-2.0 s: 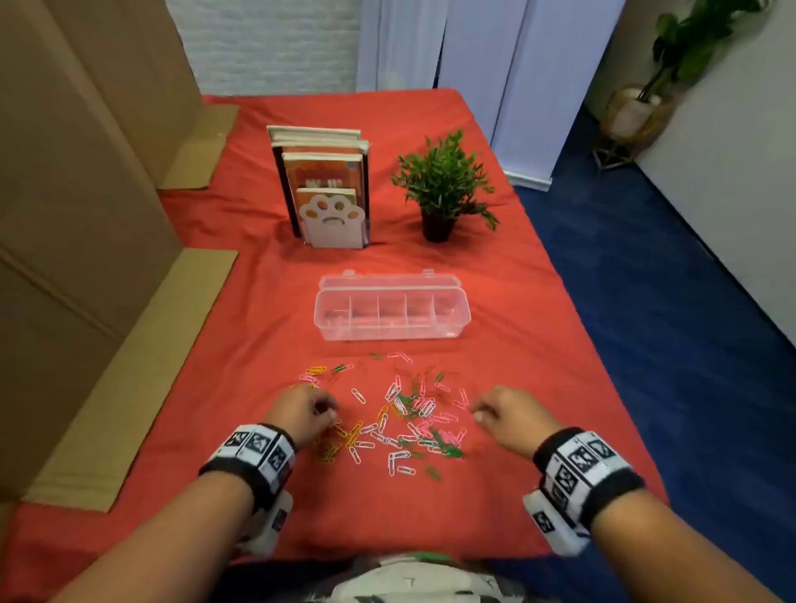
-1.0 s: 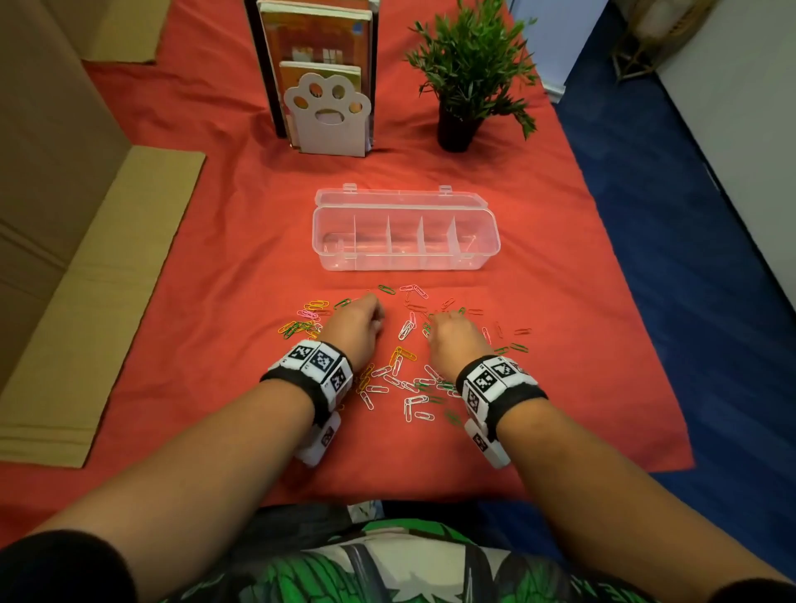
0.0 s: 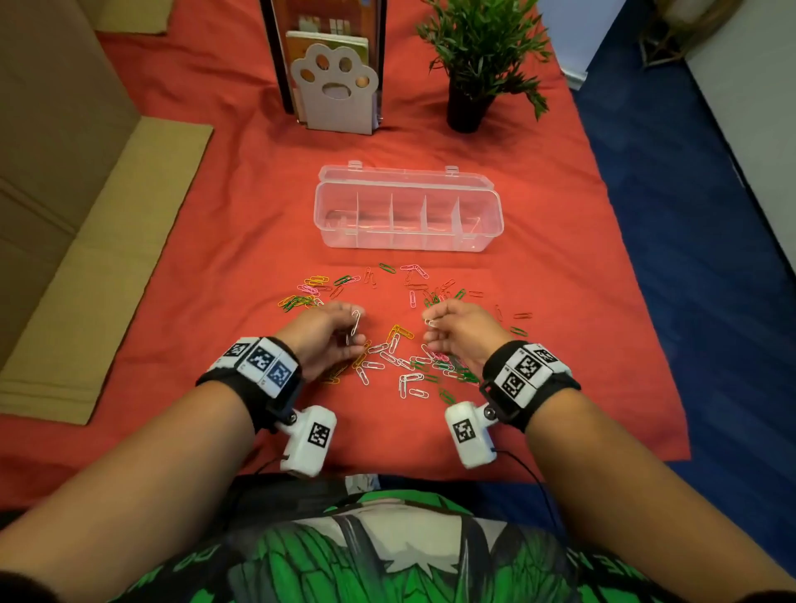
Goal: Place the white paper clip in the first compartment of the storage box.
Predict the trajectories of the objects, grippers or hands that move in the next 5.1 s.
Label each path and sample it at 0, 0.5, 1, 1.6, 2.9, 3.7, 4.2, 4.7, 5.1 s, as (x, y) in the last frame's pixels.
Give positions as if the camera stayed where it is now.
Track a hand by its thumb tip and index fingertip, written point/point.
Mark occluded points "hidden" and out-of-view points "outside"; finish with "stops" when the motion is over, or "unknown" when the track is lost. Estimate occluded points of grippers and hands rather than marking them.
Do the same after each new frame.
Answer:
bunch of white paper clips: (356, 326) (351, 330) (347, 333) hidden hidden hidden hidden (355, 379) (359, 368)
bunch of white paper clips: (432, 322) (424, 324) (415, 325) hidden hidden hidden (405, 350) (420, 347) (431, 344)
left hand: (356, 318)/(363, 314) (370, 376)/(366, 366) (348, 338)/(358, 330) (322, 304)/(330, 291) (329, 308)/(325, 305) (309, 326)/(300, 338) (318, 353)/(314, 362) (376, 356)/(373, 355) (372, 378)/(363, 367)
right hand: (435, 324)/(425, 316) (404, 355)/(400, 343) (414, 333)/(416, 328) (411, 336)/(397, 339) (402, 341)/(397, 331) (404, 354)/(408, 356) (407, 343)/(403, 351) (406, 392)/(416, 373) (410, 373)/(410, 370)

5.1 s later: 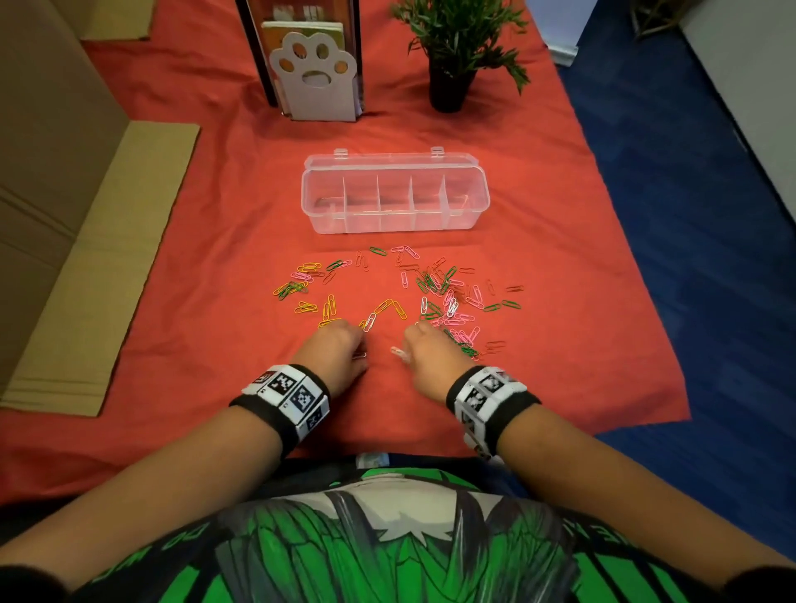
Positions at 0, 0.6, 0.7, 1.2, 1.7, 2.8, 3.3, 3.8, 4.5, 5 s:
bunch of white paper clips: (354, 347) (357, 329) (362, 325) hidden hidden hidden hidden hidden (370, 316) (381, 314)
bunch of white paper clips: (423, 321) (439, 316) hidden hidden hidden hidden hidden (470, 279) hidden hidden
left hand: (368, 358)/(359, 348) (362, 309)/(373, 305) (376, 299)/(371, 314) (371, 312)/(369, 320) (418, 343)/(422, 348) (370, 286)/(375, 285) (430, 309)/(427, 306) (401, 309)/(391, 304) (388, 292)/(394, 293) (420, 326)/(417, 325)
right hand: (405, 351)/(405, 347) (435, 322)/(422, 320) (426, 317)/(421, 326) (422, 323)/(415, 327) (433, 296)/(432, 300) (429, 296)/(427, 307) (464, 304)/(481, 312) (460, 284)/(454, 280) (452, 291)/(446, 290) (456, 314)/(460, 289)

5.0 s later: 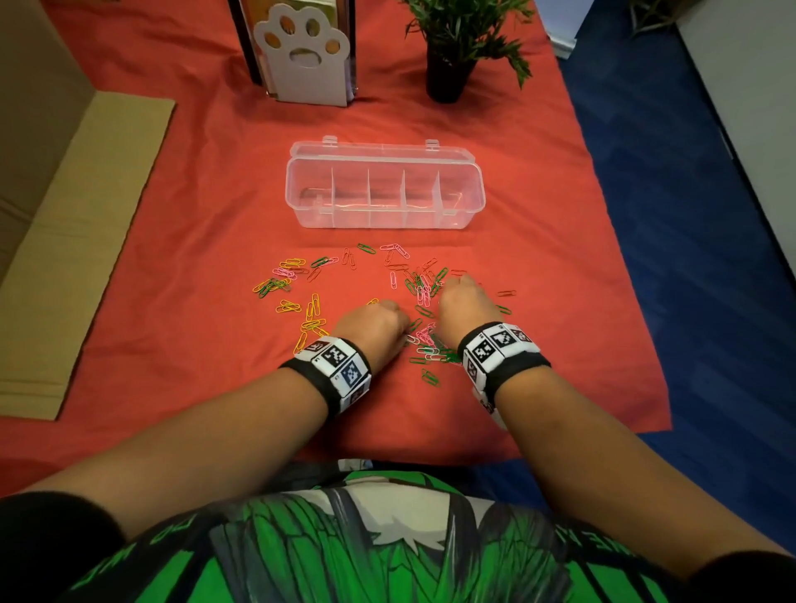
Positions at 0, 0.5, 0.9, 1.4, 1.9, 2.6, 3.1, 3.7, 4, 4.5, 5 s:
bunch of white paper clips: (367, 315) (377, 313) (385, 311) (366, 298) (368, 309) (302, 189) (314, 201) stops
bunch of white paper clips: hidden hidden (463, 324) hidden hidden (415, 254) (345, 176) hidden hidden hidden hidden
left hand: (407, 331)/(404, 329) (404, 334)/(390, 329) (381, 314)/(374, 324) (365, 304)/(364, 314) (368, 318)/(362, 321) (298, 177)/(292, 170) (266, 249)/(269, 226) (369, 314)/(369, 309) (381, 316)/(394, 312) (377, 304)/(379, 298) (393, 326)/(396, 325)
right hand: (445, 318)/(450, 292) (455, 303)/(453, 290) (454, 312)/(443, 302) (468, 325)/(440, 318) (433, 353)/(428, 339) (417, 261)/(407, 244) (353, 175)/(334, 162) (440, 283)/(436, 296) (468, 361)/(469, 358) (465, 334)/(462, 331) (439, 332)/(447, 319)

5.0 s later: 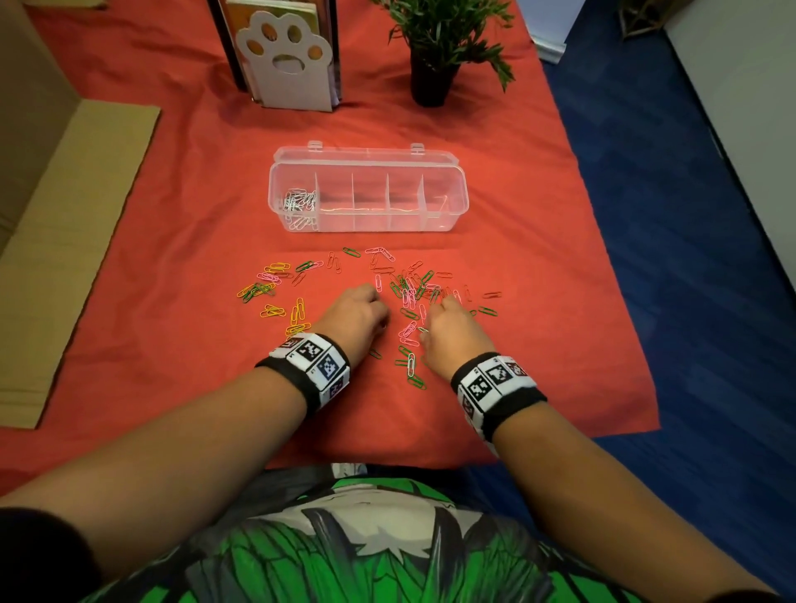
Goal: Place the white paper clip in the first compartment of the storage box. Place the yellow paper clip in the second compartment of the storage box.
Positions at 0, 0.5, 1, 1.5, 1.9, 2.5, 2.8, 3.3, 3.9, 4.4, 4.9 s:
small bunch of white paper clips: hidden (449, 315) hidden hidden hidden (340, 299) (360, 261) (371, 239) (303, 179) hidden hidden
left hand: (377, 329)/(381, 328) (381, 345)/(408, 346) (403, 365)/(403, 362) (389, 335)/(385, 338) (329, 297)/(319, 291) (310, 314)/(317, 304) (319, 303)/(311, 304) (297, 220)/(300, 211) (240, 221)/(251, 198) (302, 368)/(285, 345) (295, 338)/(294, 334)
right hand: (424, 334)/(433, 322) (452, 310)/(442, 303) (451, 294)/(443, 290) (430, 295)/(418, 292) (379, 284)/(372, 286) (334, 300)/(335, 301) (362, 261)/(349, 269) (373, 230)/(356, 231) (312, 185)/(292, 167) (358, 302)/(352, 302) (390, 314)/(386, 312)

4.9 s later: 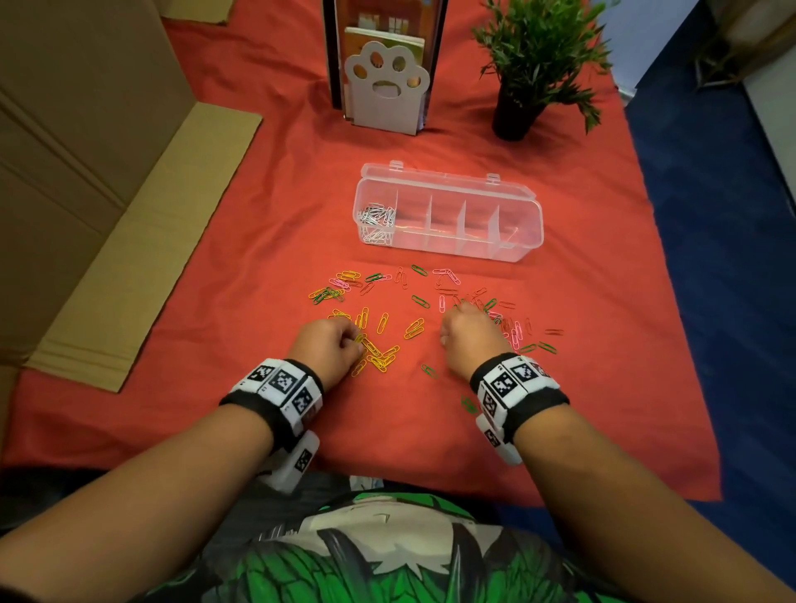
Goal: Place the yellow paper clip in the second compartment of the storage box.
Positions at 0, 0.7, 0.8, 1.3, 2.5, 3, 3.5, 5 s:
bunch of yellow paper clips: hidden hidden hidden (355, 340) (341, 311) hidden hidden (343, 325)
bunch of yellow paper clips: hidden (398, 333) (398, 333) (401, 337) hidden hidden hidden (440, 322)
left hand: (359, 346)/(358, 341) (359, 341)/(351, 339) (367, 365)/(354, 352) (356, 347)/(349, 346) (339, 311)/(346, 307) (366, 313)/(356, 325) (366, 327)/(359, 335) (343, 309)/(351, 310)
right hand: (452, 336)/(447, 333) (401, 340)/(390, 336) (385, 351)/(390, 338) (400, 344)/(397, 339) (388, 321)/(380, 311) (394, 334)/(399, 317) (401, 325)/(400, 321) (431, 299)/(431, 298)

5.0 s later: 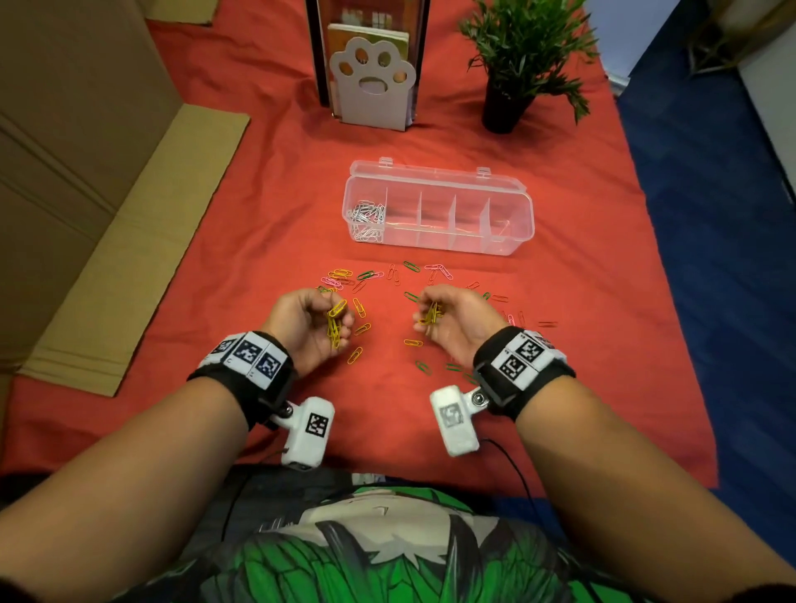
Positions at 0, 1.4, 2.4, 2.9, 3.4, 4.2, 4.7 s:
bunch of yellow paper clips: (335, 323) hidden hidden (378, 250) (399, 216) stops
bunch of yellow paper clips: (432, 317) hidden (440, 280) (470, 317) (481, 318) (430, 256) (399, 219)
left hand: (333, 308)/(341, 309) (358, 311)/(364, 291) (367, 329)/(357, 330) (388, 230)/(391, 230) (400, 171)/(400, 179) (306, 294)/(307, 280) (312, 312)/(325, 303)
right hand: (421, 295)/(422, 294) (396, 260)/(396, 249) (433, 264)/(433, 268) (465, 301)/(450, 293) (484, 299)/(466, 293) (406, 214)/(376, 180) (350, 269)/(344, 263)

